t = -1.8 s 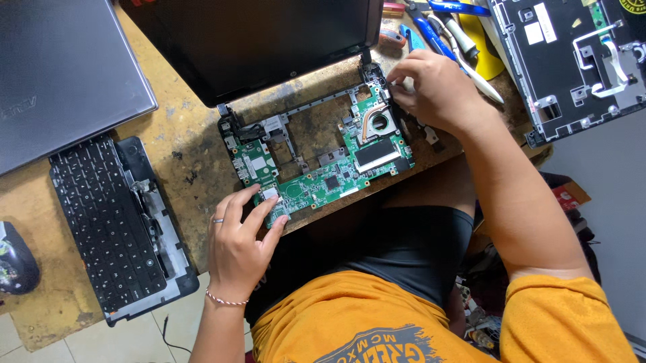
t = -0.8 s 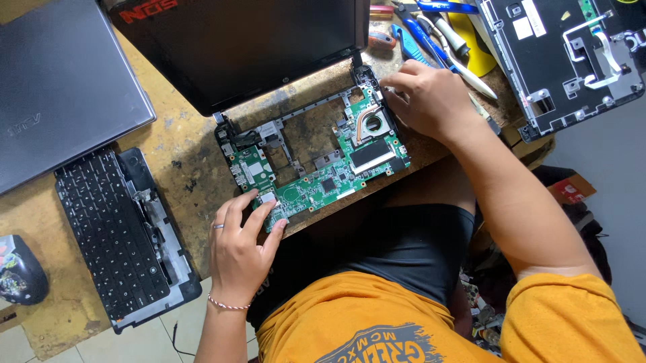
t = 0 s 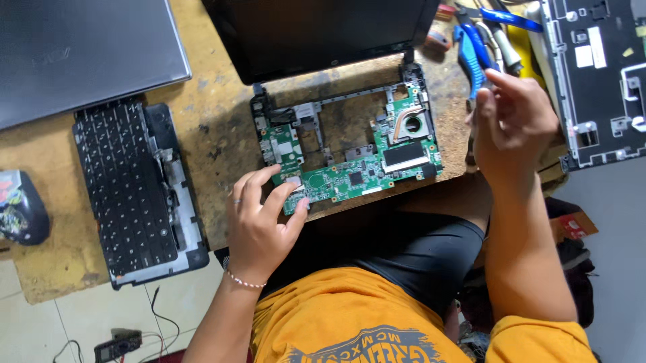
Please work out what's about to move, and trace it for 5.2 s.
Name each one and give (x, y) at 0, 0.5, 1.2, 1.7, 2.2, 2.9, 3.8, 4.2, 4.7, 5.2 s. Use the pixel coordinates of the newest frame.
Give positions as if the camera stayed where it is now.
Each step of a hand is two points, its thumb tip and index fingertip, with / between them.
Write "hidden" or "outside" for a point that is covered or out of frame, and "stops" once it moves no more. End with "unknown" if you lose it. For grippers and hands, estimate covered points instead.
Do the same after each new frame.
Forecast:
gray and black precision screwdriver: (472, 136) (355, 159) (339, 165) (329, 178) (407, 155) (400, 164) (375, 195) (367, 212) (367, 214) (373, 216)
tiny screw: hidden hidden hidden hidden hidden hidden (259, 200) (287, 205) (288, 208) (293, 213)
left hand: (304, 196)/(294, 185) (353, 182)/(345, 157) (341, 184)/(333, 169) (323, 191)/(308, 170) (208, 187)/(209, 179) (211, 186)/(215, 185) (256, 203)/(254, 198) (277, 206)/(277, 201) (286, 214)/(281, 207) (295, 219)/(284, 211)
right hand: (486, 92)/(488, 77) (386, 139)/(372, 126) (359, 149)/(360, 148) (351, 199)/(347, 170) (429, 172)/(432, 160) (416, 175)/(428, 168) (382, 200)/(400, 194) (374, 218)/(400, 211) (374, 222)/(399, 213) (380, 221)/(406, 215)

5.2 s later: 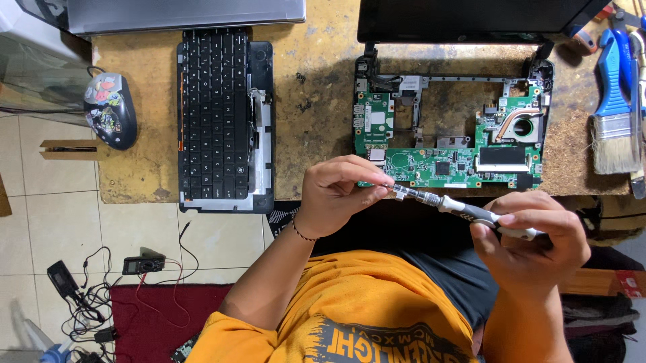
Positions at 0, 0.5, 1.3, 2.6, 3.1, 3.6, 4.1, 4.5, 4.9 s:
gray and black precision screwdriver: (469, 213) (471, 213) (474, 216) (471, 219) (472, 223) (470, 224) (476, 215) (447, 143) (417, 137)
left hand: (386, 193)/(382, 182) (384, 189)/(387, 181) (389, 196)/(389, 186) (387, 193)/(388, 193) (388, 195)/(390, 193) (388, 196)/(390, 192) (374, 184)/(377, 181) (381, 183)/(383, 166) (381, 187)/(381, 167)
right hand: (475, 220)/(512, 222) (478, 225)/(508, 224) (484, 226)/(520, 226) (480, 234)/(515, 232) (482, 235)/(516, 235) (478, 241)/(509, 238) (486, 230)/(520, 227) (441, 155)/(465, 146) (419, 145)/(435, 133)

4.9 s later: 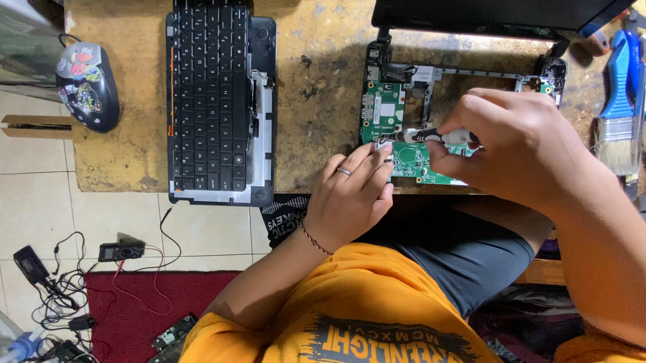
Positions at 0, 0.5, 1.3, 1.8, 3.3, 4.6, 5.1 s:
gray and black precision screwdriver: (432, 135) (449, 128) (484, 142) (481, 159) (493, 177) (494, 188) (493, 189)
tiny screw: hidden hidden hidden (391, 159) (396, 170) (400, 176) (402, 178)
left hand: (386, 184)/(390, 164) (388, 177)/(382, 162) (378, 160)/(378, 133) (386, 162)/(388, 153) (390, 174)/(394, 163) (394, 181)/(399, 168) (396, 182)/(400, 171)
right hand: (433, 144)/(451, 132) (448, 134)/(475, 122) (487, 143)/(522, 135) (485, 163)/(521, 154) (493, 187)/(530, 174) (496, 205)/(535, 191) (497, 208)/(532, 195)

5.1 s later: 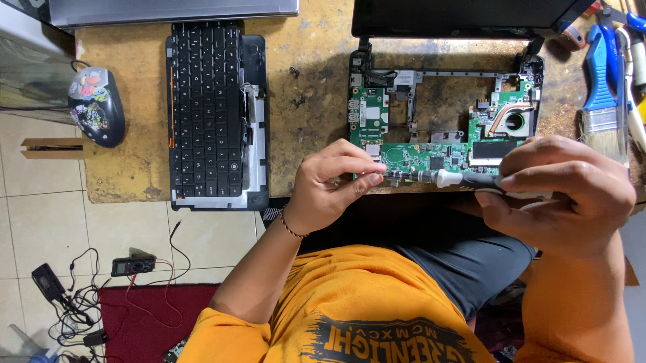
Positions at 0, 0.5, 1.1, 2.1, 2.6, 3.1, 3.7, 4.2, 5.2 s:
gray and black precision screwdriver: (470, 180) (469, 184) (467, 187) (416, 132) (409, 130) (394, 135) (368, 136) (364, 131) (373, 134)
tiny screw: (385, 175) (387, 177) (389, 182) (365, 143) (359, 143) hidden hidden hidden hidden
left hand: (379, 179)/(382, 169) (384, 183)/(382, 173) (385, 188)/(387, 175) (366, 176)/(362, 158) (364, 177)/(362, 156) (363, 176)/(362, 153) (369, 150)/(349, 132) (359, 136)/(335, 124) (316, 122)/(312, 124)
right hand: (476, 199)/(507, 184) (472, 199)/(503, 188) (473, 204)/(501, 193) (420, 138)/(432, 126) (417, 134)/(424, 123) (400, 141)/(405, 131) (360, 145)/(378, 111) (362, 138)/(377, 112) (375, 144)/(393, 121)

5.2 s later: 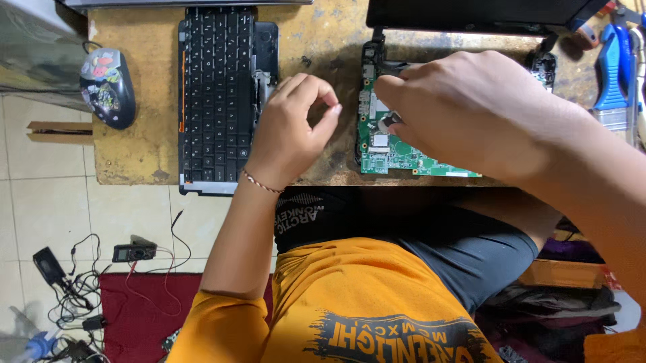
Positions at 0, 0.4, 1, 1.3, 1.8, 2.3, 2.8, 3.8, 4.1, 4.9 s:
gray and black precision screwdriver: (392, 120) (410, 123) (450, 139) (451, 144) (471, 169) (473, 173) (473, 178) (460, 131) (440, 126) (416, 121)
tiny screw: hidden hidden hidden hidden (366, 143) (384, 146) (387, 151) hidden hidden hidden
left hand: (334, 107)/(330, 109) (304, 133)/(306, 133) (309, 124)/(308, 118) (297, 129)/(297, 128) (355, 138)/(354, 142) (375, 149)/(378, 151) (380, 150)/(382, 153) (375, 150)/(381, 144) stops
right hand: (393, 130)/(413, 107) (408, 133)/(425, 112) (446, 145)/(471, 136) (450, 148)/(473, 140) (464, 178)/(500, 169) (472, 183)/(506, 175) (473, 189)/(507, 183) (457, 143)/(476, 130) (445, 137)/(455, 122) (405, 133)/(463, 114)

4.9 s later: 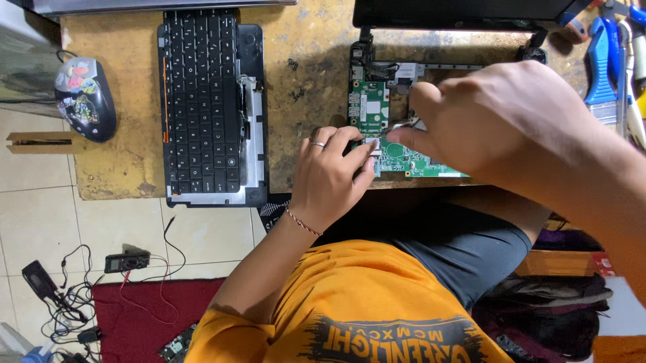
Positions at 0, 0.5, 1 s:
right hand: (396, 137)/(454, 116) (402, 137)/(426, 99) (399, 124)/(427, 102)

